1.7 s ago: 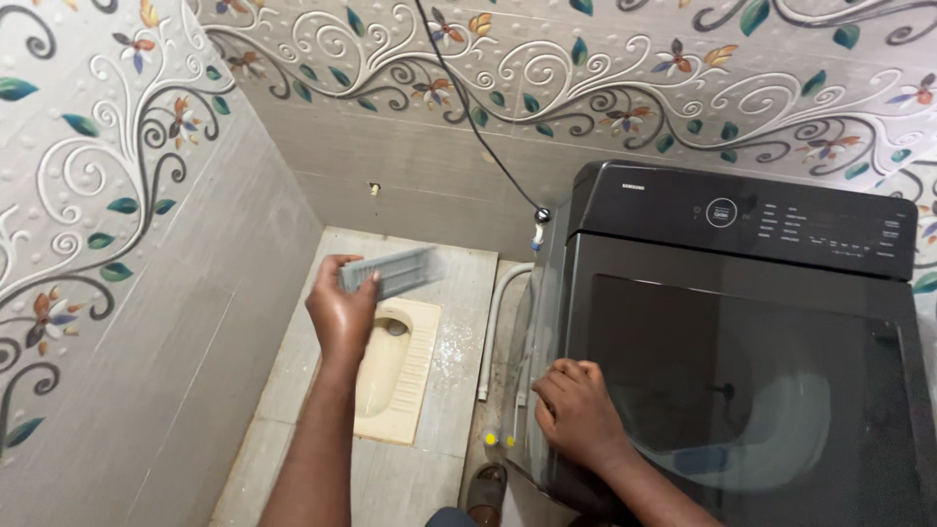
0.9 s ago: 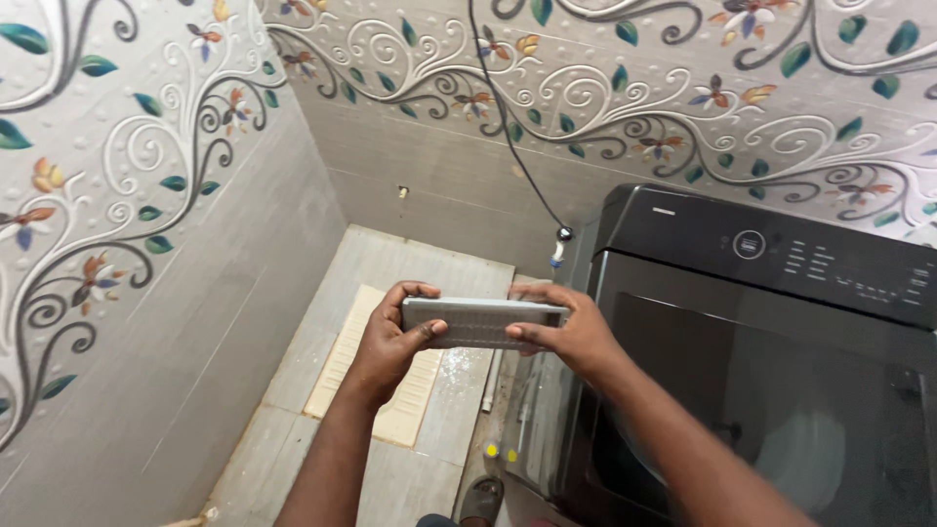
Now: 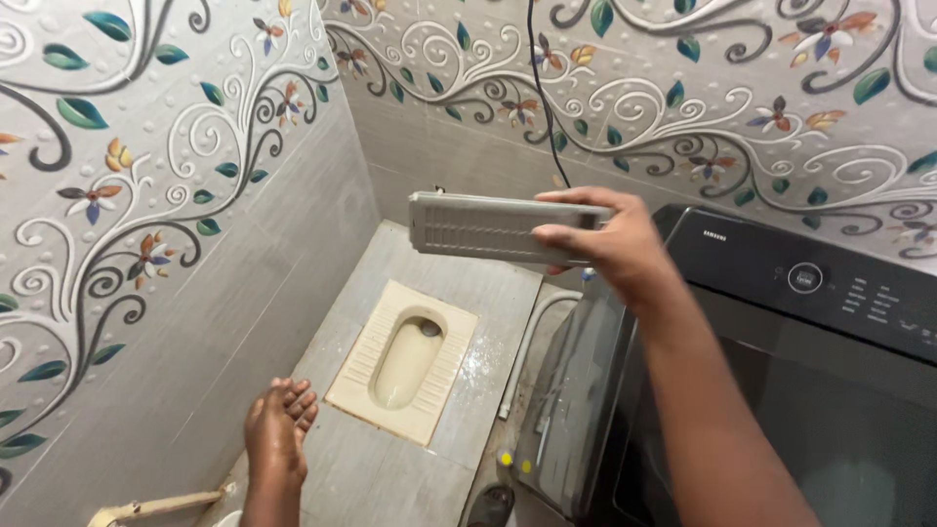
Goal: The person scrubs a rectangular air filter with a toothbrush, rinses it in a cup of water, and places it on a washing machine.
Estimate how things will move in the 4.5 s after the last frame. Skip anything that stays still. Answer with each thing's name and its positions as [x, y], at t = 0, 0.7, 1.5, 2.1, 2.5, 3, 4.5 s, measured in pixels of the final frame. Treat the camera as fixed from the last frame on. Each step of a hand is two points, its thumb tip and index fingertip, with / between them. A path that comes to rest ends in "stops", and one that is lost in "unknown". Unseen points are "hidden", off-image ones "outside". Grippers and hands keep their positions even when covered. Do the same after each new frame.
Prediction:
grey rectangular plastic filter: [509, 230] [637, 388] outside outside outside outside [896, 509]
left hand: [278, 383]/[292, 383] [422, 439]/[413, 435] [504, 368]/[491, 349] [642, 356]/[631, 325] [822, 521]/[822, 438] [813, 525]/[801, 430] [664, 467]/[642, 394]
right hand: [544, 237]/[543, 210] [673, 407]/[674, 384] outside outside outside outside outside

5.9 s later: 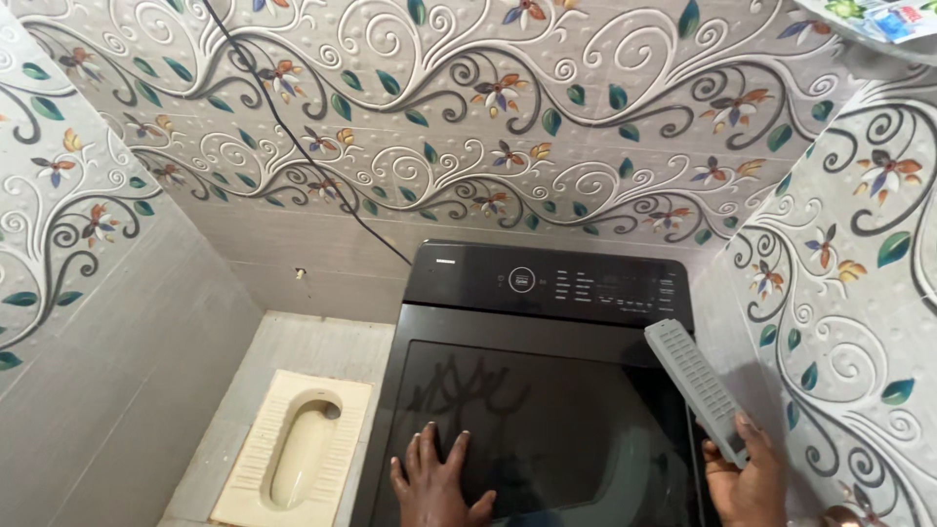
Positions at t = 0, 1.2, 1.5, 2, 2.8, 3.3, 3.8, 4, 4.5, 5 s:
grey rectangular plastic filter: [698, 392] [643, 399] [640, 397] [644, 402] [681, 417] [668, 416] [671, 416] [678, 416] [757, 440] [791, 449]
left hand: [489, 503]/[462, 433] [554, 422]/[524, 357] [586, 435]/[557, 364] [599, 417]/[597, 342] [663, 434]/[643, 392] [670, 430]/[636, 408] [672, 431]/[634, 408] [674, 432]/[640, 411] [732, 453]/[718, 432] [738, 432]/[737, 450]
right hand: [747, 423]/[737, 408] [682, 420]/[676, 402] [678, 418]/[672, 401] [684, 418]/[674, 400] [770, 430]/[712, 392] [726, 419]/[703, 390] [719, 424]/[701, 390] [725, 427]/[707, 389] [807, 448]/[812, 405] [878, 499]/[923, 448]

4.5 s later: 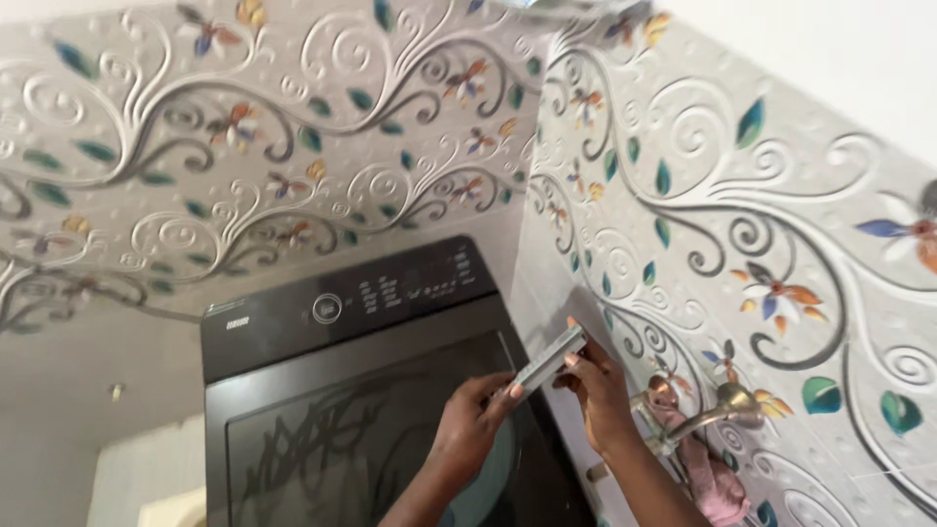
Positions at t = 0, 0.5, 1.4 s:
grey rectangular plastic filter: [540, 369] [549, 364] [572, 399]
left hand: [518, 389]/[513, 378] [511, 371]/[528, 385] [522, 373]/[551, 355]
right hand: [572, 357]/[570, 324] [598, 370]/[612, 321] [677, 473]/[712, 416]

